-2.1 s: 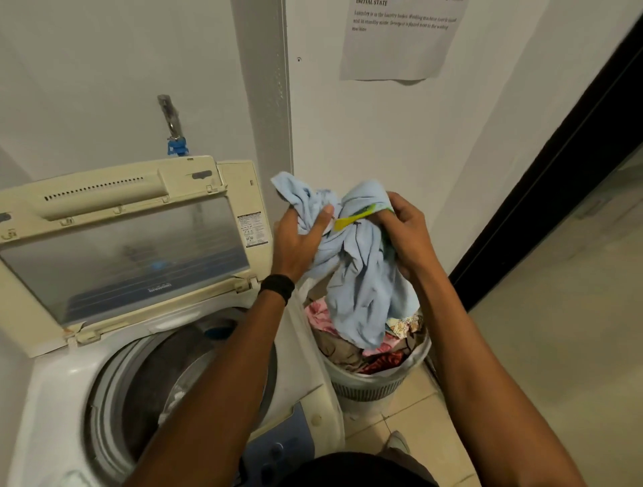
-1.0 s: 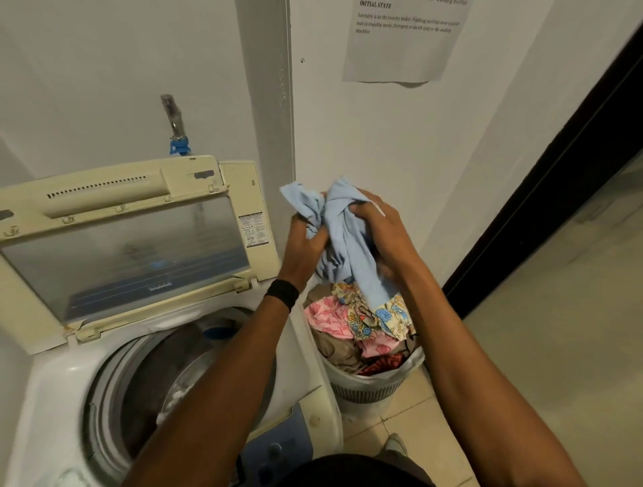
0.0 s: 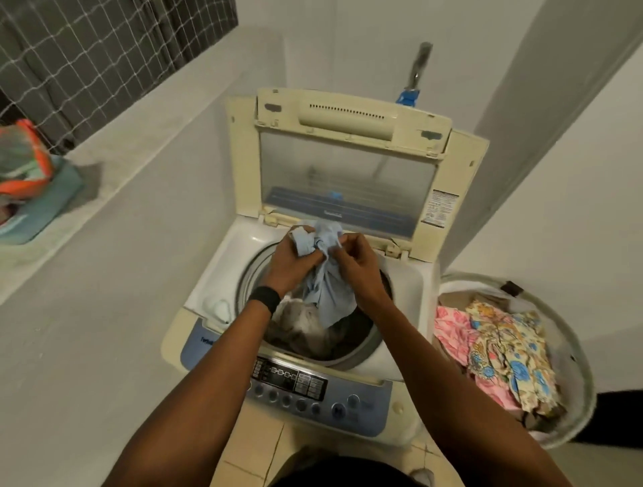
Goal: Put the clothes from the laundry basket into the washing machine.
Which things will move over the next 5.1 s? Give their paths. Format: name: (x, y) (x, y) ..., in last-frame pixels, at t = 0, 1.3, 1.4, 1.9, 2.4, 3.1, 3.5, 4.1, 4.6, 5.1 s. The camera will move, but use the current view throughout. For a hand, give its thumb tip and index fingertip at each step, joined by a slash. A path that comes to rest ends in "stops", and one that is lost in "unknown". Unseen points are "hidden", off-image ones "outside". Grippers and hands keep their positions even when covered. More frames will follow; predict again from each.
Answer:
light blue shirt: (325, 271) (311, 303) stops
cream floral garment: (512, 351) (547, 352) (553, 358) (598, 346) (581, 327) (580, 334) (570, 342) (575, 332) (585, 327) (581, 337)
left hand: (328, 251)/(316, 232) (512, 338)/(521, 331) (514, 343)/(530, 338) (580, 323)/(568, 321) (610, 285)/(618, 283) (568, 256)/(559, 265) (559, 245)/(552, 265) (586, 259)/(563, 276) (570, 223)/(560, 243) (604, 256)/(581, 273)
right hand: (332, 247)/(337, 248) (519, 375)/(535, 370) (519, 393)/(533, 385) (583, 327)/(575, 325) (599, 297)/(633, 261) (584, 304)/(594, 313) (562, 290)/(580, 305) (589, 295)/(614, 311) (619, 306)/outside (582, 282)/(601, 293)

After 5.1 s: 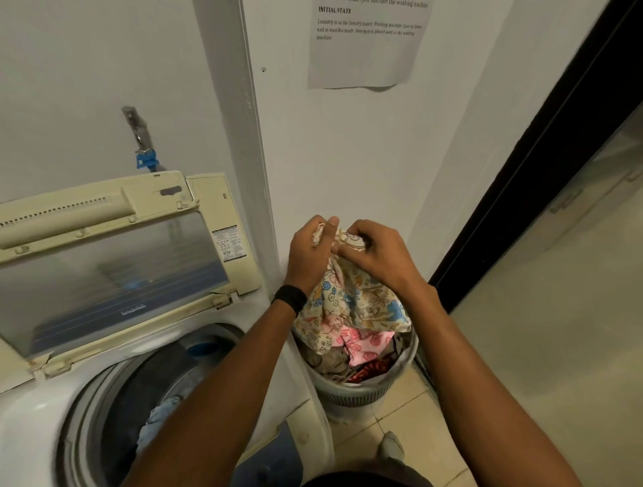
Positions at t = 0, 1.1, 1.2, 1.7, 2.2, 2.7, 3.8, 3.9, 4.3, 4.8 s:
cream floral garment: (347, 291) (335, 268) (340, 273) (329, 264) (372, 264) (334, 246) (153, 429) stops
pink patterned garment: (362, 343) (362, 343) (362, 343) (362, 343) (362, 343) (362, 343) (362, 343) (362, 343) (362, 343) (372, 271)
left hand: (335, 221)/(334, 239) (324, 213)/(317, 219) (340, 213)/(337, 209) (321, 184)/(324, 198) (361, 231)/(353, 233) (321, 226)/(309, 225) (159, 362)/(152, 352) (179, 345)/(175, 335) (278, 297)/(279, 292) (317, 298)/(320, 294)
right hand: (336, 245)/(350, 245) (368, 227)/(371, 223) (354, 227)/(355, 221) (313, 297)/(323, 263) (363, 227)/(370, 219) (341, 251)/(345, 223) (185, 384)/(185, 364) (199, 366)/(198, 349) (300, 314)/(301, 304) (353, 300)/(341, 294)

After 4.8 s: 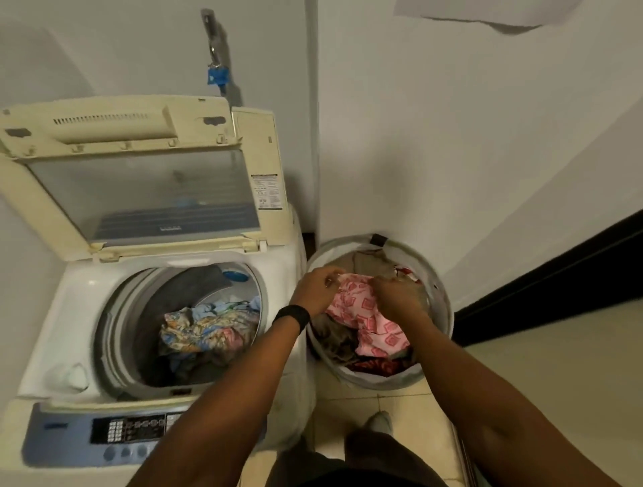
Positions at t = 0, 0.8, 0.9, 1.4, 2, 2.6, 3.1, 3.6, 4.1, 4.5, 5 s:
pink patterned garment: (364, 313) (406, 292) (407, 293) (398, 307) (385, 308) (369, 286) (369, 288) (367, 287) (371, 291) (363, 288) (386, 260)
left hand: (340, 278)/(346, 274) (378, 265)/(359, 260) (373, 255)/(355, 258) (389, 262)/(370, 255) (370, 245)/(347, 236) (340, 211)/(355, 201) (351, 202)/(366, 195) (351, 198)/(342, 214) (383, 200)/(391, 197) (382, 175)/(374, 197) (369, 175)/(366, 179)
right hand: (382, 292)/(373, 279) (435, 235)/(438, 235) (443, 241)/(443, 230) (380, 265)/(378, 246) (377, 260)/(374, 270) (382, 252)/(395, 248) (371, 238)/(379, 239) (375, 231)/(385, 242) (375, 204)/(380, 204) (341, 247)/(397, 192) (391, 269)/(401, 245)

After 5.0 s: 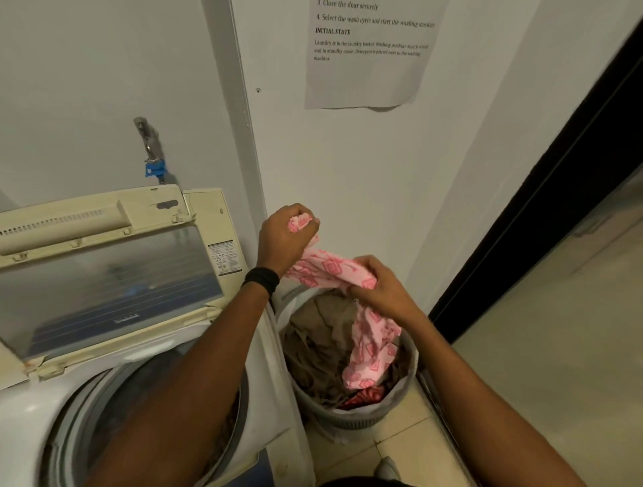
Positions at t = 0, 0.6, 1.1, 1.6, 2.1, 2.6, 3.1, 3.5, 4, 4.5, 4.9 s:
pink patterned garment: (347, 286) (339, 269) (341, 261) (322, 258) (333, 235) (243, 270) (154, 363) (192, 446) stops
khaki garment: (321, 341) (321, 341) (321, 341) (321, 341) (321, 341) (321, 341) (321, 341) (321, 341) (321, 341) (321, 341) (354, 333)
left hand: (315, 221)/(313, 224) (324, 213)/(323, 221) (325, 231)/(320, 214) (322, 214)/(316, 203) (324, 231)/(312, 219) (218, 264)/(218, 257) (99, 383)/(98, 365) (118, 374)/(126, 353) (255, 326)/(266, 319) (330, 327)/(337, 322) (346, 328)/(344, 308)
right hand: (353, 293)/(354, 272) (339, 263)/(340, 233) (358, 218)/(351, 212) (331, 264)/(341, 223) (365, 220)/(370, 216) (239, 272)/(239, 248) (103, 376)/(101, 357) (141, 380)/(136, 372) (277, 332)/(274, 324) (359, 343)/(361, 333) (351, 311)/(350, 314)

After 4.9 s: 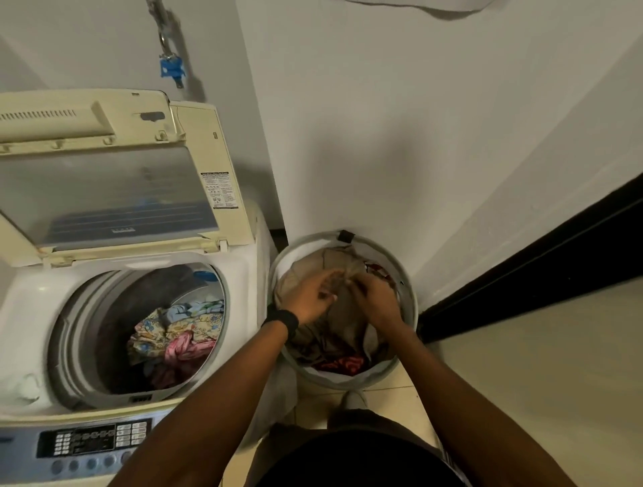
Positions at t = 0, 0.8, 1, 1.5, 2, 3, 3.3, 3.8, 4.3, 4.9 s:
khaki garment: (342, 306) (317, 296) (310, 307) (299, 306) (290, 311) (296, 290) (299, 296) (300, 289) (297, 295) (295, 288)
left hand: (337, 296)/(342, 275) (324, 242)/(308, 248) (327, 250)/(312, 255) (313, 261)/(302, 254) (308, 262)/(295, 267) (265, 208)/(279, 221) (302, 249)/(297, 237) (264, 200)/(277, 208) (304, 240)/(306, 247) (298, 223)/(305, 223)
right hand: (348, 280)/(347, 282) (322, 273)/(335, 256) (329, 256)/(334, 263) (315, 257)/(319, 264) (287, 274)/(297, 231) (323, 277)/(328, 261) (331, 253)/(321, 255) (306, 267)/(317, 262) (298, 251)/(301, 240) (315, 240)/(313, 242)

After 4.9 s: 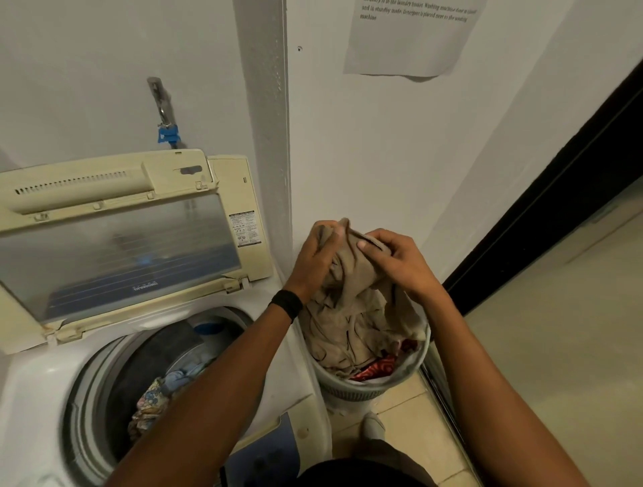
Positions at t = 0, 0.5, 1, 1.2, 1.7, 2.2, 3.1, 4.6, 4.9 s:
khaki garment: (354, 286) (354, 284) (355, 292) (352, 284) (355, 285) (344, 253) (350, 263) (209, 398) (209, 398)
left hand: (343, 233)/(345, 234) (314, 214)/(306, 235) (352, 233)/(342, 250) (327, 215)/(317, 240) (366, 218)/(363, 220) (336, 135)/(347, 155) (324, 201)/(326, 209) (147, 353)/(129, 335) (211, 310)/(209, 297)
right hand: (361, 243)/(358, 247) (390, 253)/(387, 250) (358, 241)/(369, 250) (375, 267)/(389, 276) (367, 221)/(357, 210) (341, 291)/(341, 273) (371, 273)/(368, 250) (155, 364)/(158, 361) (219, 321)/(217, 318)

